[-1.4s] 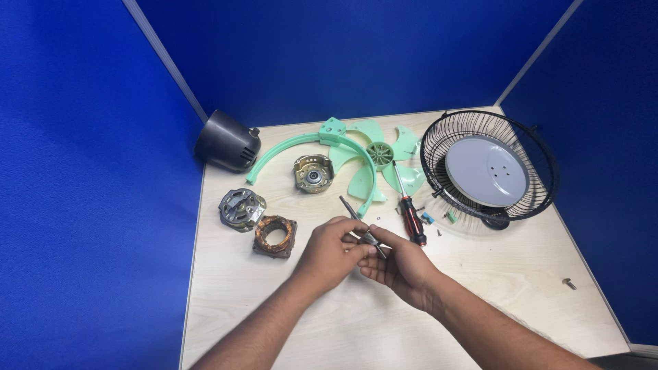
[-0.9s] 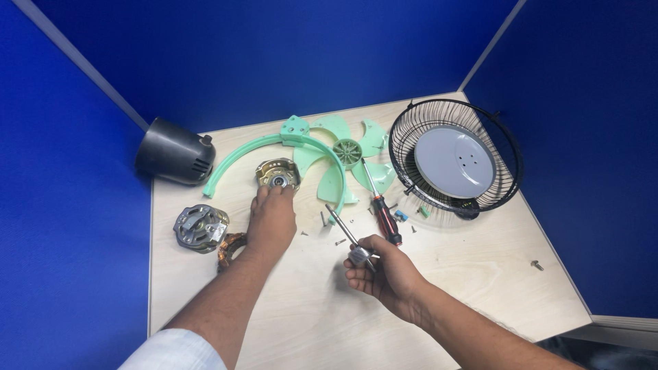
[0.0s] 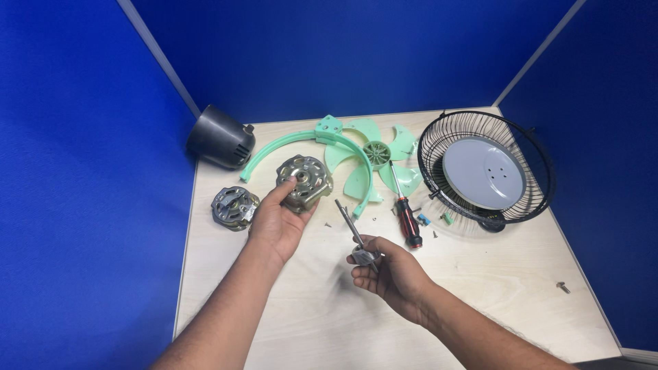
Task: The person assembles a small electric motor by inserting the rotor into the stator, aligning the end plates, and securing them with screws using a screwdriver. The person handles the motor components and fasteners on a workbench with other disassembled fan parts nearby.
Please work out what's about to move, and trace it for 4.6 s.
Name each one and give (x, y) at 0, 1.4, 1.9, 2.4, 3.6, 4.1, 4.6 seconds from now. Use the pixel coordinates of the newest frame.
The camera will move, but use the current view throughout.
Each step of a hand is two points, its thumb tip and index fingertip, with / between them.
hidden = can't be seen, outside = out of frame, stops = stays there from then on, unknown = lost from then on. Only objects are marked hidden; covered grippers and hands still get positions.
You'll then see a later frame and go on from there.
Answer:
steel rotor with shaft: (363, 255) (348, 240) (345, 255) (333, 252) (337, 236) (346, 220) (340, 198)
brass-colored motor end plate: (303, 181) (322, 238) (285, 208) (294, 201) (322, 186) (323, 175) (295, 166)
left hand: (292, 178)/(299, 173) (326, 222)/(340, 219) (246, 194)/(299, 191) (253, 185)/(306, 184) (313, 186)/(314, 164) (310, 181)/(311, 153) (279, 159)/(292, 129)
right hand: (370, 243)/(355, 244) (334, 218)/(331, 226) (344, 244)/(343, 241) (326, 238)/(329, 240) (339, 219)/(337, 223) (322, 230)/(349, 193) (320, 219)/(339, 181)

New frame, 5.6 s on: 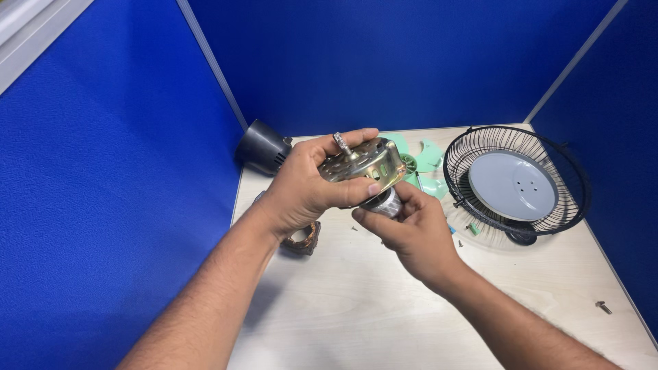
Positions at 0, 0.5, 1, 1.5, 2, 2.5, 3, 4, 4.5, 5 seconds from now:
steel rotor with shaft: (382, 202) (380, 202) (372, 194) (374, 166) (376, 165) (378, 176) (374, 186) (366, 195) (348, 184) (344, 196)
brass-colored motor end plate: (362, 168) (360, 174) (370, 184) (371, 149) (375, 153) (376, 169) (375, 173) (360, 184) (341, 177) (342, 190)
left hand: (374, 189)/(375, 137) (370, 203)/(380, 136) (370, 219)/(394, 147) (377, 171)/(365, 127) (397, 181)/(366, 113) (397, 195)/(377, 147) (382, 185)/(371, 166) (351, 173)/(365, 192) (321, 163)/(344, 175) (314, 176)/(345, 183)
right hand: (363, 216)/(365, 202) (358, 210)/(357, 203) (368, 209)/(372, 206) (369, 184)/(372, 173) (371, 188)/(370, 159) (380, 207)/(370, 186) (375, 196)/(377, 203) (346, 207)/(364, 199) (337, 193)/(352, 180) (348, 194)/(348, 203)

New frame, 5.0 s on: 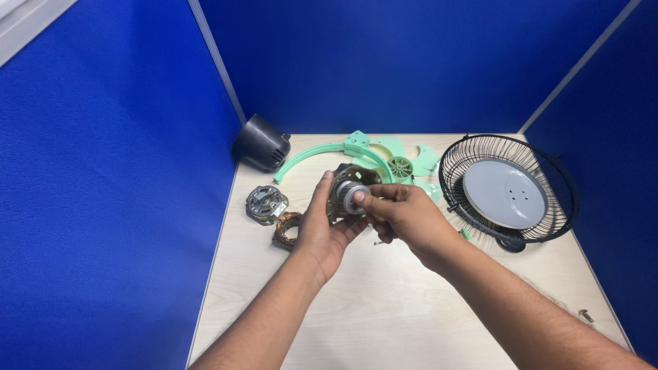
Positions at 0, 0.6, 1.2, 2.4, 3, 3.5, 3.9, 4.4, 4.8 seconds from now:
steel rotor with shaft: (354, 197) (295, 225) (263, 231) (298, 214) (320, 211) (321, 214) (325, 210) (321, 205) (326, 204)
brass-colored motor end plate: (351, 191) (293, 223) (262, 231) (296, 214) (316, 213) (317, 217) (321, 214) (315, 209) (311, 213)
copper-wound stator: (289, 230) (296, 232) (300, 234) (364, 212) (382, 205) (376, 205) (369, 189) (361, 180) (338, 200)
left hand: (326, 175)/(353, 184) (261, 209)/(291, 214) (229, 221)/(258, 225) (264, 206)/(300, 206) (286, 205)/(318, 205) (286, 210)/(318, 209) (291, 204)/(321, 204) (290, 201)/(316, 206) (296, 201)/(318, 203)
right hand: (359, 195)/(356, 205) (332, 218)/(339, 232) (292, 235)/(304, 218) (363, 197)/(349, 203) (401, 181)/(367, 190) (393, 173)/(371, 196) (392, 166)/(359, 188) (364, 179)/(365, 181) (339, 205)/(358, 194)

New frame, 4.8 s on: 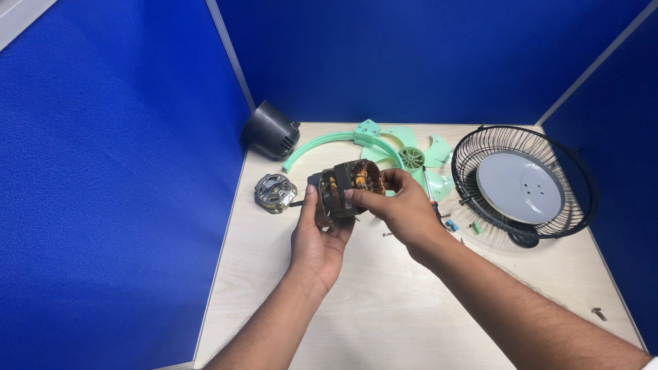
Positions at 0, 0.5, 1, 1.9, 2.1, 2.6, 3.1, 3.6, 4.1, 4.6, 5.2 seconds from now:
steel rotor with shaft: (337, 193) (344, 193) (351, 192) (353, 196) (350, 198) (348, 200) (343, 198) (341, 199) (323, 192) (325, 189) (339, 229)
brass-colored motor end plate: (322, 201) (324, 194) (327, 195) (325, 199) (321, 203) (322, 202) (320, 202) (324, 209) (323, 214) (325, 207) (335, 247)
copper-wound stator: (351, 189) (349, 190) (348, 190) (351, 196) (347, 200) (346, 200) (342, 198) (341, 199) (324, 193) (326, 189) (341, 230)
left hand: (307, 189)/(328, 192) (312, 185)/(338, 187) (308, 186)/(340, 184) (307, 186)/(337, 189) (304, 188)/(333, 193) (307, 182)/(344, 194) (301, 183)/(345, 192) (312, 183)/(342, 193) (288, 180)/(344, 195) (290, 173)/(342, 191) (313, 213)/(334, 230)
right hand: (351, 193)/(370, 183) (344, 195)/(365, 185) (342, 224)/(357, 169) (350, 231)/(357, 168) (350, 234)/(353, 171) (351, 235)/(351, 172) (342, 230)/(349, 167) (345, 232)/(350, 171) (364, 180)/(351, 193) (355, 179)/(349, 177) (351, 222)/(347, 230)

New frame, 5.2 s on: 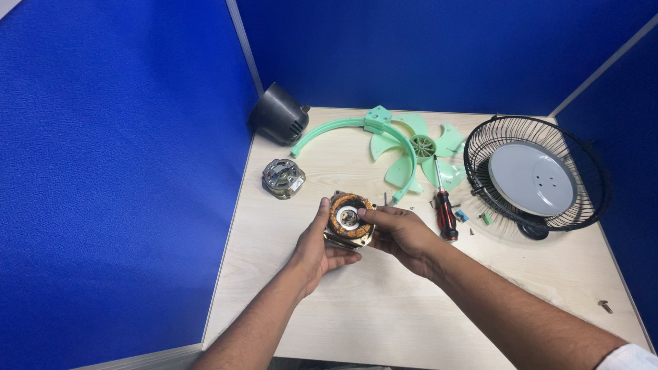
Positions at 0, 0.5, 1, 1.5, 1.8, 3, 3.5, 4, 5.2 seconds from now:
steel rotor with shaft: (349, 217) (330, 215) (304, 206) (306, 211) (309, 216) (313, 206) (307, 200) hidden hidden
brass-colored motor end plate: (344, 235) (333, 232) (305, 217) (296, 207) (294, 215) (305, 208) (306, 213) (311, 209) (311, 208)
copper-wound stator: (351, 218) (333, 217) (304, 207) (307, 210) (307, 215) (314, 206) (307, 201) (322, 207) (316, 203)
silver motor end plate with bracket: (283, 178) (283, 178) (283, 178) (282, 170) (280, 171) (378, 145) (378, 180) (338, 194) (324, 192)
left hand: (323, 201)/(343, 218) (330, 215)/(330, 216) (301, 205)/(301, 203) (307, 215)/(296, 204) (310, 223)/(296, 206) (317, 208)/(303, 204) (304, 194)/(304, 199) (311, 200)/(310, 198) (266, 189)/(313, 183)
right hand: (362, 211)/(357, 219) (346, 207)/(343, 212) (325, 171)/(326, 188) (299, 164)/(299, 173) (296, 172)/(278, 152) (405, 156)/(391, 160) (403, 169)/(398, 167) (349, 186)/(349, 174) (327, 181)/(330, 170)

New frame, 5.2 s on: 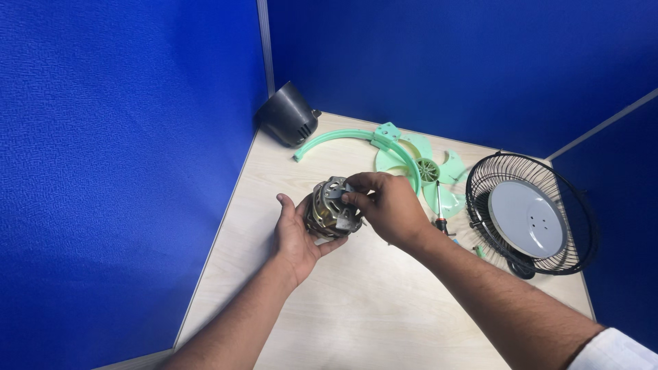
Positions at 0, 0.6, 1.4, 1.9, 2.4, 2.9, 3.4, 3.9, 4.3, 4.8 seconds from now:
copper-wound stator: (324, 215) (320, 216) (317, 217) (317, 224) (317, 226) (316, 224) (318, 223) (318, 219) (319, 202) (326, 206)
silver motor end plate with bracket: (336, 206) (330, 209) (327, 210) (322, 223) (322, 223) (326, 222) (327, 220) (321, 218) (322, 198) (333, 197)
left hand: (277, 192)/(322, 194) (279, 192)/(318, 193) (293, 194)/(323, 198) (300, 212)/(309, 196) (296, 212)/(310, 198) (300, 211)/(310, 198) (301, 210)/(309, 199) (291, 209)/(301, 195) (289, 198)/(304, 184) (296, 198)/(316, 185)
right hand: (344, 197)/(346, 186) (337, 199)/(341, 185) (335, 200)/(336, 190) (329, 237)/(328, 220) (326, 235)/(326, 220) (330, 232)/(329, 217) (331, 228)/(331, 213) (333, 215)/(345, 195) (344, 213)/(354, 186) (346, 221)/(362, 189)

